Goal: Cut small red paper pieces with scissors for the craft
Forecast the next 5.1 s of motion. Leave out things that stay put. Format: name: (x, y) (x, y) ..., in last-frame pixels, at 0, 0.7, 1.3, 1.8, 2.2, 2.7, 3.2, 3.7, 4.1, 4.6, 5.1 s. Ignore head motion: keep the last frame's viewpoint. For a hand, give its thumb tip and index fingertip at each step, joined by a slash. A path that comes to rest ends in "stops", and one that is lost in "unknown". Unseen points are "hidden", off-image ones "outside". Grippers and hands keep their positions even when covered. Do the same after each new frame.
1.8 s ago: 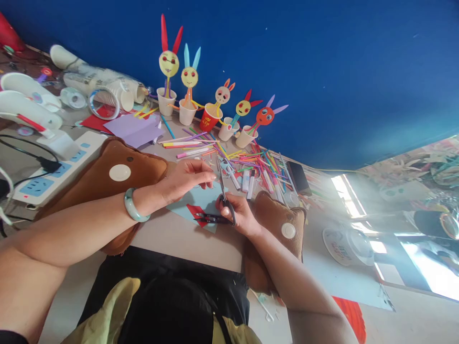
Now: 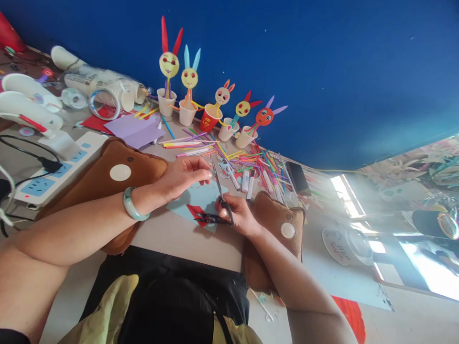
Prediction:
black-handled scissors: (221, 194) (221, 194) (220, 193) (235, 185) (234, 184) (236, 182) (232, 183) (228, 185) (233, 183) (231, 186) (222, 191)
small light blue paper piece: (212, 173) (212, 172) (211, 171) (219, 188) (219, 188) (220, 188) (218, 187) (217, 188) (220, 188) (221, 189) (214, 171)
left hand: (212, 174)/(209, 176) (213, 173)/(208, 175) (212, 172)/(207, 174) (218, 184)/(216, 186) (221, 188)/(216, 195) (220, 191)/(217, 193) (218, 194)/(214, 193) (213, 196)/(213, 196) (225, 186)/(217, 195) (222, 191)/(218, 192) (216, 171)/(211, 175)
right hand: (219, 211)/(222, 215) (218, 211)/(223, 216) (217, 211)/(223, 216) (221, 193)/(222, 195) (220, 193)/(224, 197) (224, 190)/(226, 194) (220, 192)/(223, 197) (217, 194)/(223, 200) (220, 191)/(224, 196) (218, 194)/(224, 199) (217, 203)/(221, 207)

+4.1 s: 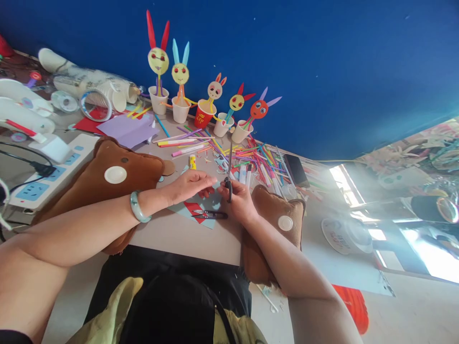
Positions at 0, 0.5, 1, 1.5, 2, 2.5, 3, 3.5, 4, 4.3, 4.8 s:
black-handled scissors: (229, 178) (227, 181) (218, 186) stops
small light blue paper piece: (216, 183) (217, 185) (208, 167) (209, 166) (209, 168) (209, 168) stops
left hand: (220, 182)/(213, 191) (218, 187)/(214, 188) (210, 167)/(206, 171) (212, 166)/(207, 171) (212, 167)/(208, 171) (211, 167)/(207, 171) (208, 166)/(206, 170) (206, 167)/(201, 171) stops
right hand: (216, 187)/(221, 191) (214, 190)/(221, 195) (213, 199)/(218, 203) (212, 200)/(218, 204) stops

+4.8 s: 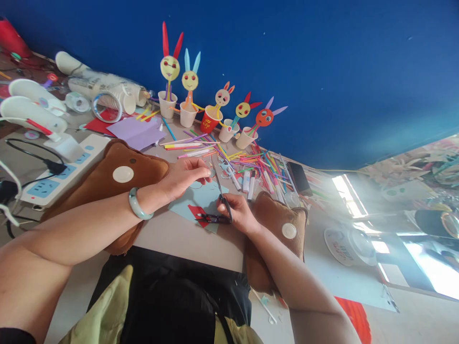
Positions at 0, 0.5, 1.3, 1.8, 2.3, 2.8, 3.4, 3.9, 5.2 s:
black-handled scissors: (221, 192) (227, 196) (223, 193) (221, 194) (221, 195) (222, 195) (222, 195) (222, 195) (252, 178)
left hand: (212, 171)/(207, 175) (211, 171)/(207, 174) (210, 172)/(207, 174) (209, 174)/(207, 176) (209, 175)/(206, 176) (212, 174)/(209, 176) (212, 176)/(210, 177) (211, 175)/(209, 176) (209, 162)/(212, 167)
right hand: (216, 204)/(224, 211) (230, 197)/(235, 206) (221, 204)/(225, 209) (220, 208)/(226, 212) (219, 208)/(227, 213) (221, 207)/(227, 213) (221, 207)/(226, 213) (221, 207)/(227, 213) (249, 174)/(242, 189)

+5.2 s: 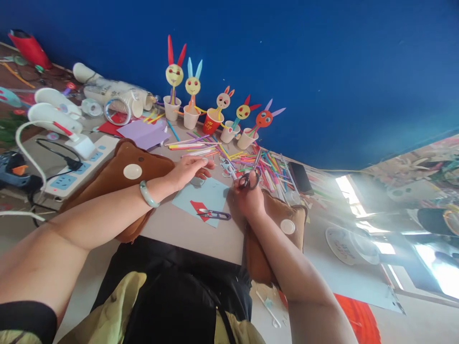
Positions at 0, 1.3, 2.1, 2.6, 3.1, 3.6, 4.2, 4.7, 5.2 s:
black-handled scissors: (252, 175) (237, 174) (236, 174) (235, 176) (233, 178) (214, 185) (213, 188) (214, 189) (218, 185)
left hand: (210, 160)/(213, 165) (155, 184)/(157, 182) (165, 184)/(167, 181) (160, 189)/(167, 181) (157, 186)/(168, 176) (175, 184)/(183, 178) (157, 188)/(160, 187) (152, 183)/(162, 175) (177, 184)/(181, 182)
right hand: (249, 171)/(242, 185) (230, 173)/(234, 188) (228, 175)/(233, 189) (229, 176)/(231, 190) (227, 178)/(231, 191) (211, 193)/(223, 200) (211, 194)/(223, 200) (212, 195)/(223, 201) (214, 190)/(226, 198)

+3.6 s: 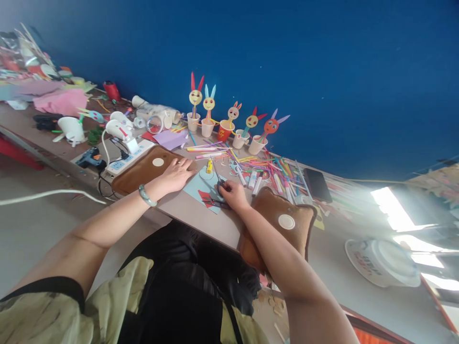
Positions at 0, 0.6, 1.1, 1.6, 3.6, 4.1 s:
black-handled scissors: (219, 180) (219, 182) (219, 182) (222, 179) (236, 178) (230, 184)
red paper piece: (205, 198) (205, 198) (205, 198) (205, 198) hidden (220, 180)
light blue paper sheet: (205, 188) (205, 188) (205, 188) (205, 188) hidden (214, 175)
left hand: (187, 175)/(195, 173) (174, 177)/(176, 178) (171, 173)/(179, 169) (189, 175)/(193, 175) unknown
right hand: (217, 186)/(227, 193) (217, 187)/(227, 193) (217, 187)/(226, 193) (219, 183)/(229, 191) (229, 184)/(234, 183) (221, 185)/(225, 190)

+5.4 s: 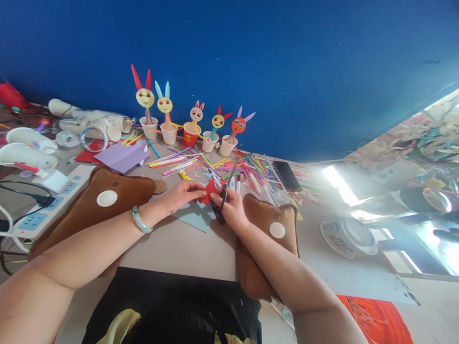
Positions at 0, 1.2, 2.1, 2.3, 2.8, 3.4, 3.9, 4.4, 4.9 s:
black-handled scissors: (227, 186) (219, 195) (219, 195) (218, 195) (226, 186) (242, 178) (234, 182) (225, 197) (211, 207)
red paper piece: (209, 191) (196, 183) (196, 185) (196, 186) (205, 199) (206, 201) (203, 193) stops
left hand: (208, 193)/(207, 196) (198, 182)/(199, 184) (198, 183)/(200, 185) (199, 184)/(200, 185) (207, 196)/(208, 197) (209, 199)/(204, 200) (204, 191)/(202, 193) (203, 190)/(202, 189) (206, 193)/(204, 193)
right hand: (209, 193)/(215, 197) (212, 206)/(224, 211) (212, 206)/(227, 210) (214, 203)/(228, 209) (213, 194)/(214, 197) (236, 182)/(227, 196) (220, 191)/(221, 201) (216, 199)/(214, 195) (212, 203)/(207, 203)

